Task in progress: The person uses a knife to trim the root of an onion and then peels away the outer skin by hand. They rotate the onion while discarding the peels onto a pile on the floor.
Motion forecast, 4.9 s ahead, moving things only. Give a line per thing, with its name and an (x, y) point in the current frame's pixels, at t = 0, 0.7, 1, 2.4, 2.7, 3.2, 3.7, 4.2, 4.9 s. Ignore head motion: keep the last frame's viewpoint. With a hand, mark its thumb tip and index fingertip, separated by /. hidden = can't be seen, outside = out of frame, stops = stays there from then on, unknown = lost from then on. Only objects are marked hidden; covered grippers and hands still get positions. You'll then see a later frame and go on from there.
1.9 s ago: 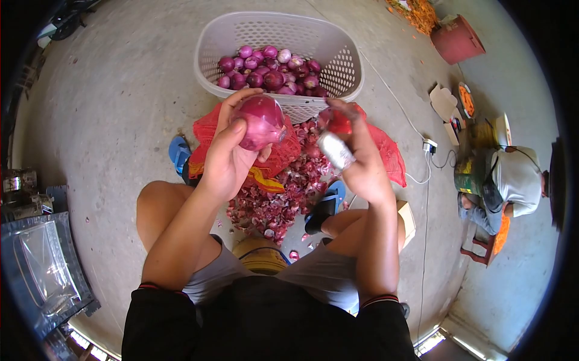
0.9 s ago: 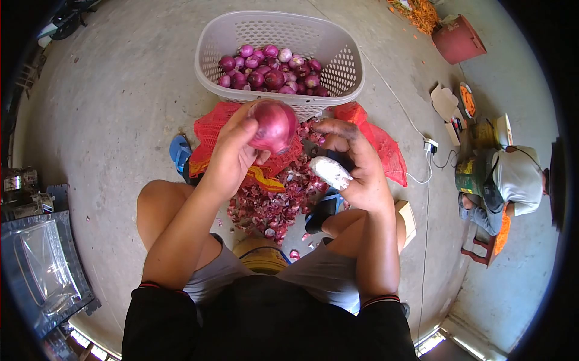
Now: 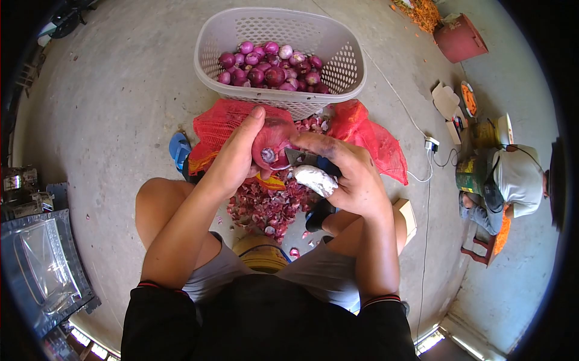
small knife with blue handle: (313, 161) (313, 166) (310, 166) (312, 157) (317, 149) (336, 151) (312, 167) (318, 167) (317, 168)
left hand: (254, 104)/(293, 137) (262, 112)/(295, 141) (264, 113)/(296, 142) (261, 111)/(292, 137) (261, 113)/(287, 132) (254, 111)/(283, 131) (269, 117)/(289, 150) (270, 119)/(283, 162) (270, 117)/(284, 159)
right hand: (316, 178)/(297, 141) (318, 182)/(294, 147) (314, 181)/(291, 147) (301, 173)/(297, 135) (304, 164)/(303, 132) (319, 160)/(320, 121) (314, 183)/(296, 143) (315, 183)/(301, 143) (319, 183)/(306, 147)

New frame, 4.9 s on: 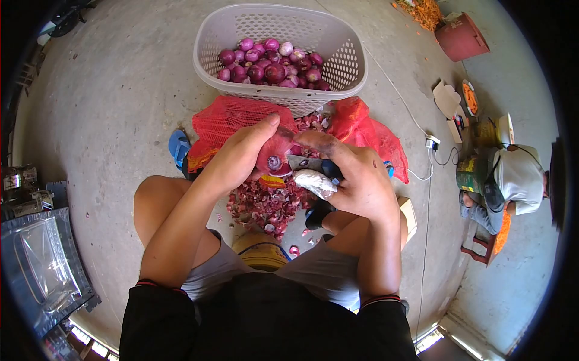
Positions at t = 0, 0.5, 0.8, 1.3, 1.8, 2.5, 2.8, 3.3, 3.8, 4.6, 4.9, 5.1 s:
large red onion: (276, 152) (276, 151) (276, 151) (275, 152) (278, 151) (278, 152) (273, 147) (275, 150) (274, 148) (288, 129) (278, 112) (273, 111)
small knife with blue handle: (318, 166) (317, 166) (316, 166) (313, 158) (317, 160) (339, 146) (334, 158) (317, 150) (314, 159) (341, 148) (324, 131) (314, 137)
left hand: (270, 113)/(284, 157) (272, 113)/(284, 154) (270, 115)/(284, 155) (273, 116)/(288, 143) (269, 115)/(287, 141) (261, 118)/(289, 133) (259, 113)/(284, 132) (269, 120)/(288, 133) (264, 119)/(282, 133) (288, 143)/(289, 103) (286, 140)/(279, 93) (280, 139)/(282, 96)
right hand: (319, 182)/(306, 144) (318, 180)/(305, 143) (313, 185)/(302, 148) (308, 173)/(293, 139) (306, 177)/(300, 127) (319, 152)/(316, 128) (313, 166)/(318, 127) (311, 165)/(302, 131) (307, 176)/(299, 136) (325, 155)/(329, 118) (328, 160)/(328, 127) (321, 163)/(323, 135)

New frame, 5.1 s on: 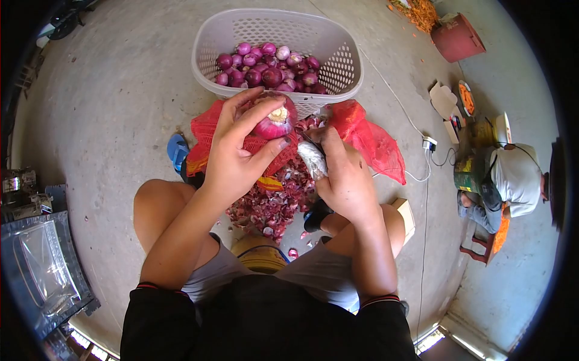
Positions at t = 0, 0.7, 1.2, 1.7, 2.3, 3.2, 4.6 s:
large red onion: (271, 116) (266, 110) (268, 113) (285, 125) (287, 129) (287, 129) (284, 124)
small knife with blue handle: (310, 140) (298, 140) (325, 127) (323, 134) (326, 143) (319, 142) (316, 142)
left hand: (277, 142)/(279, 101) (272, 126)/(256, 85) (274, 135)/(255, 83) (287, 159)/(276, 96) (288, 165)/(281, 103) (291, 166)/(288, 113) (290, 157)/(280, 113)
right hand: (318, 166)/(319, 138) (303, 167)/(307, 141) (319, 153)/(318, 132) (309, 148)/(306, 142) (308, 158)/(310, 143) (304, 162)/(299, 144) (297, 155)/(289, 141)

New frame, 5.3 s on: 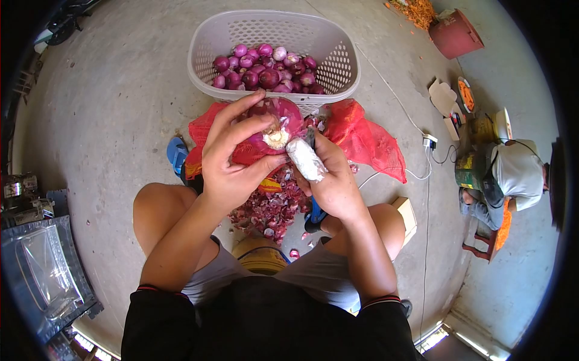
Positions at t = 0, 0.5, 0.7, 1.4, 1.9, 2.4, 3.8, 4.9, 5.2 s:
large red onion: (275, 125) (280, 128) (278, 129) (280, 129) (280, 128) (277, 126) (281, 144) (278, 150) (278, 151)
small knife with blue handle: (310, 143) (310, 145) (308, 145) (308, 143) (308, 143) (305, 144) (315, 151) (317, 156) (314, 163)
left hand: (283, 158)/(270, 118) (286, 161)/(278, 120) (284, 163)/(276, 114) (286, 164)/(282, 116) (286, 163)/(278, 118) (283, 157)/(274, 117) (287, 172)/(282, 114) (278, 160)/(284, 118) (276, 157)/(283, 119)
right hand: (292, 159)/(285, 144) (297, 164)/(299, 142) (295, 164)/(304, 148) (293, 162)/(299, 144) (294, 160)/(293, 143) (288, 163)/(281, 151) (302, 164)/(316, 151) (301, 172)/(307, 152) (306, 182)/(309, 164)

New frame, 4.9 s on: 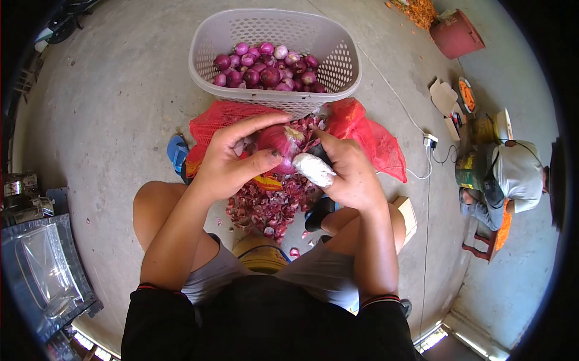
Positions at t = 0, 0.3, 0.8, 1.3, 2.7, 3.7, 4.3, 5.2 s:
large red onion: (280, 148) (279, 149) (279, 149) (279, 148) (274, 138) (274, 135) (270, 127) (279, 133)
small knife with blue handle: (318, 154) (315, 161) (317, 158) (319, 157) (316, 147) (308, 155) (301, 170) (308, 150)
left hand: (280, 158)/(286, 116) (278, 154)/(285, 117) (279, 155)/(285, 119) (277, 155)/(283, 115) (263, 134)/(273, 106) (266, 135)/(272, 106) (254, 122)/(259, 99) (263, 125)/(268, 110)
right hand: (303, 170)/(309, 150) (308, 180)/(311, 162) (305, 175)/(305, 144) (302, 175)/(308, 138) (300, 167)/(302, 134) (300, 172)/(310, 153) (297, 185)/(309, 167) (295, 164)/(306, 144)

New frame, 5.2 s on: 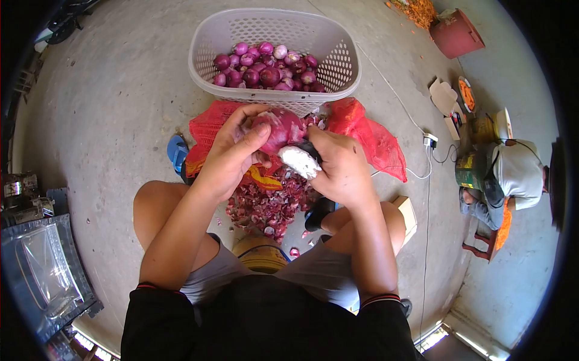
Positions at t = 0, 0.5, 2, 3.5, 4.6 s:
large red onion: (279, 132) (263, 121) (270, 122) (280, 141) (280, 143)
small knife with blue handle: (308, 149) (301, 162) (311, 145) (321, 146) (316, 146)
left hand: (262, 124)/(267, 109) (240, 109)/(255, 105) (262, 130)/(260, 97) (288, 171)/(289, 114) (288, 173)/(291, 117)
right hand: (295, 163)/(305, 143) (300, 181)/(311, 161) (294, 160)/(309, 144) (308, 161)/(323, 147) (306, 164)/(319, 155)

